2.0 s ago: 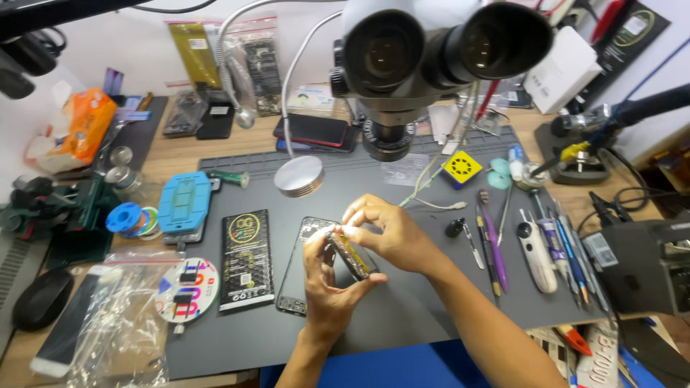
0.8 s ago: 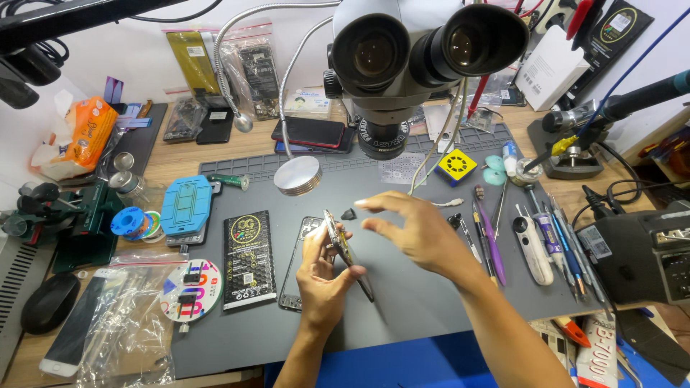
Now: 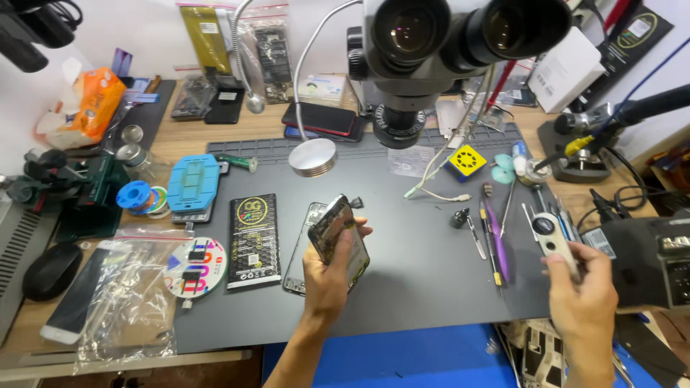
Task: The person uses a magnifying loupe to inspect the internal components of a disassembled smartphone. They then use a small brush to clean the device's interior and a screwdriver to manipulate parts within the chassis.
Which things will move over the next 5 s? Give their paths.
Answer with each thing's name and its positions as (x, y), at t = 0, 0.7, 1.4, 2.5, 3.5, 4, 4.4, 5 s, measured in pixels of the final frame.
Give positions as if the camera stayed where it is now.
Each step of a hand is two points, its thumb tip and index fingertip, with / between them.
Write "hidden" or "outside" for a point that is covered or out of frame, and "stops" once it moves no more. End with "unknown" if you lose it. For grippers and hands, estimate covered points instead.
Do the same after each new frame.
opened smartphone with exposed battery: (341, 239) (315, 230) (312, 236) (313, 238) (314, 239) (311, 237) (333, 237) (339, 239)
white handheld magnifying loupe: (555, 246) (373, 238) (352, 238) (358, 247) (358, 248) (395, 224) (397, 231) hidden
left hand: (346, 231)/(362, 220) (330, 225)/(329, 214) (328, 229)/(322, 215) (326, 231)/(327, 216) (327, 233)/(329, 217) (326, 232)/(330, 222) (351, 236)/(357, 223) (351, 243)/(357, 227)
right hand: (555, 257)/(567, 248) (364, 255)/(372, 222) (346, 256)/(353, 227) (348, 263)/(360, 236) (348, 264)/(359, 236) (393, 237)/(394, 217) (381, 235)/(376, 224) (367, 229)/(353, 226)

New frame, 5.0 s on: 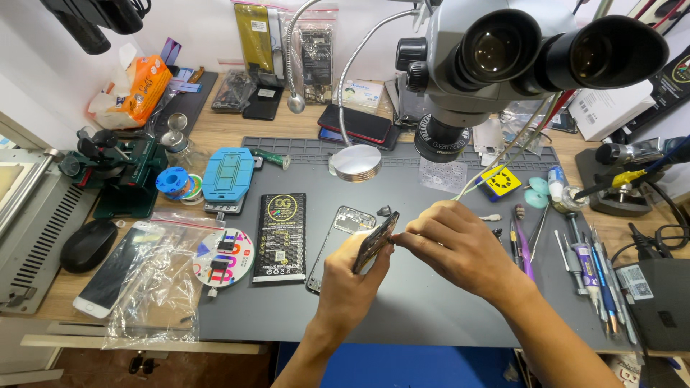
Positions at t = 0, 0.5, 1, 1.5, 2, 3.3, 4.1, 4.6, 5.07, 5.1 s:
opened smartphone with exposed battery: (375, 244) (376, 243) (384, 249) (387, 250) (375, 241) (356, 241) stops
white handheld magnifying loupe: hidden hidden hidden (431, 243) (440, 244) (404, 263) stops
left hand: (387, 249)/(394, 234) (388, 250)/(394, 250) (395, 260)/(397, 264) (396, 264)/(401, 264) (392, 253)/(396, 234) (375, 242)/(374, 228) stops
right hand: (406, 237)/(394, 233) (407, 244)/(400, 237) (407, 253)/(409, 246) (409, 252)/(414, 244) (443, 242)/(443, 247) (392, 278)/(411, 252) (394, 282)/(417, 257) stops

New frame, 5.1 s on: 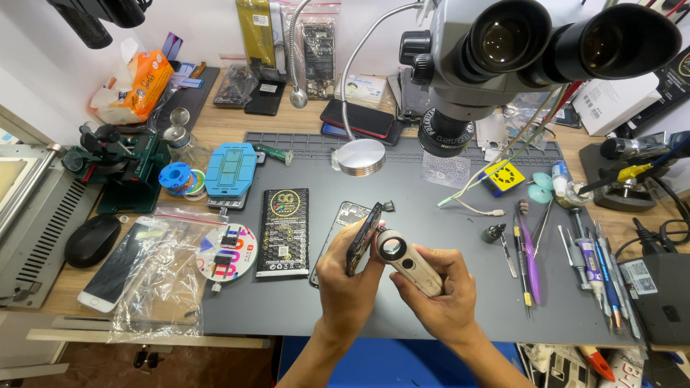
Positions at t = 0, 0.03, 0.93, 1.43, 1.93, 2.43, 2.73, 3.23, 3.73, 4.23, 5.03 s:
opened smartphone with exposed battery: (363, 239) (363, 239) (365, 240) (366, 241) (362, 239) (380, 237) (384, 231) (387, 242) (377, 247) stops
white handheld magnifying loupe: (409, 263) (409, 263) (410, 263) (409, 263) (427, 259) (446, 264) stops
purple toothbrush: (530, 251) (530, 251) (530, 251) (530, 251) (530, 251) (530, 251) (539, 255) (520, 256) (452, 250) (460, 248) (458, 257)
left hand: (381, 240)/(379, 225) (382, 240)/(379, 225) (382, 240)/(381, 225) (383, 240)/(379, 224) (376, 238)/(378, 224) (397, 235)/(401, 225) (402, 236)/(405, 223) (400, 245)/(403, 231) (401, 255)/(401, 235) (395, 254)/(402, 241) (393, 255)/(397, 241)
right hand: (397, 279)/(421, 253) (397, 279)/(421, 253) (398, 279)/(421, 254) (398, 279)/(419, 254) (419, 270)/(428, 246) (515, 249)/(518, 238) (543, 273)/(544, 262) (536, 276)/(519, 269) (461, 255)/(451, 248) (469, 251)/(459, 247) (464, 258)/(454, 255)

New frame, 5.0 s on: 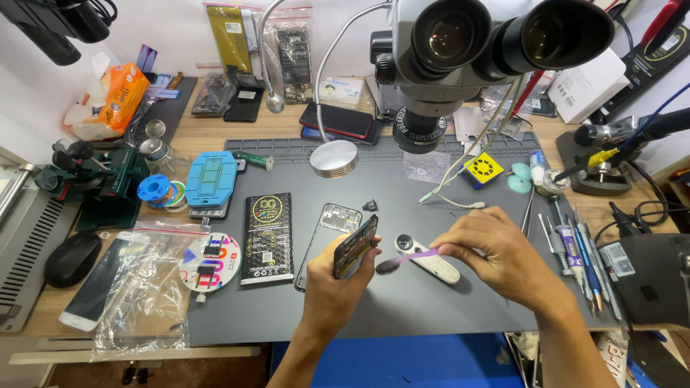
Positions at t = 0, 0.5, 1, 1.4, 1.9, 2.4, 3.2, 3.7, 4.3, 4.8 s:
opened smartphone with exposed battery: (355, 247) (343, 242) (343, 240) (343, 246) (344, 248) stops
white handheld magnifying loupe: (429, 261) (429, 261) (421, 249) (391, 261) stops
purple toothbrush: (433, 252) (464, 235) (464, 247) stops
left hand: (372, 254)/(375, 240) (358, 244)/(363, 231) (354, 240)/(356, 223) (362, 245)/(353, 224) stops
right hand: (441, 252)/(432, 250) (468, 240)/(470, 234) (420, 269)/(432, 241) (386, 281)/(403, 253) (387, 283)/(406, 255) stops

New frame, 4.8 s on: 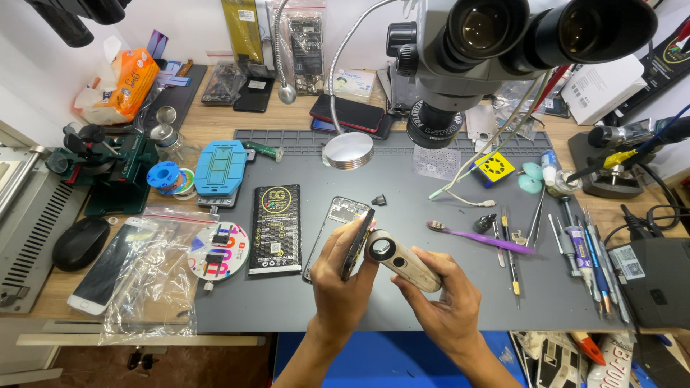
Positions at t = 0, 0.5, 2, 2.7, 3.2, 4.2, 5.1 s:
opened smartphone with exposed battery: (358, 245) (356, 244) (340, 217) (331, 206) (336, 208) (340, 214) (341, 217)
black and gold precision screwdriver: (510, 255) (510, 255) (521, 260) (605, 254) (459, 216) (423, 234) (418, 237)
left hand: (376, 242)/(366, 221) (374, 241)/(365, 220) (358, 212)/(355, 198) (339, 204)/(336, 189) (345, 208)/(339, 188) stops
right hand: (397, 281)/(419, 253) (398, 281)/(418, 253) (535, 285)/(542, 287) (640, 259)/(623, 246) (449, 211)/(429, 199) (374, 216)/(376, 208) (373, 217)/(375, 209)

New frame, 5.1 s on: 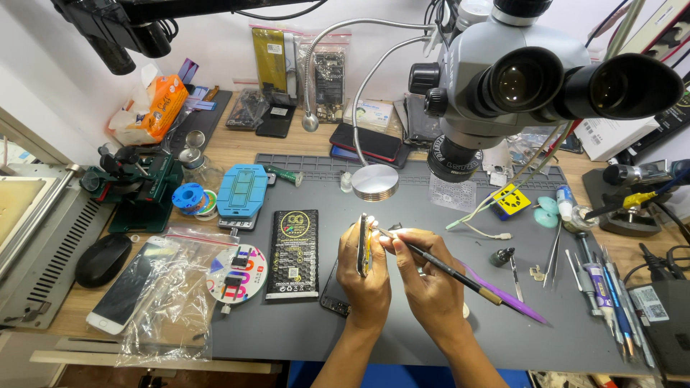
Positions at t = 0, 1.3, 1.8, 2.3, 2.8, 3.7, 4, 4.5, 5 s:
black and gold precision screwdriver: (444, 268) (442, 267) (443, 269) (436, 282) (437, 286) (436, 288) stops
right hand: (399, 247)/(400, 238) (397, 246)/(399, 238) (396, 248)/(399, 238) (392, 251)/(390, 247) (394, 256)/(391, 250) stops

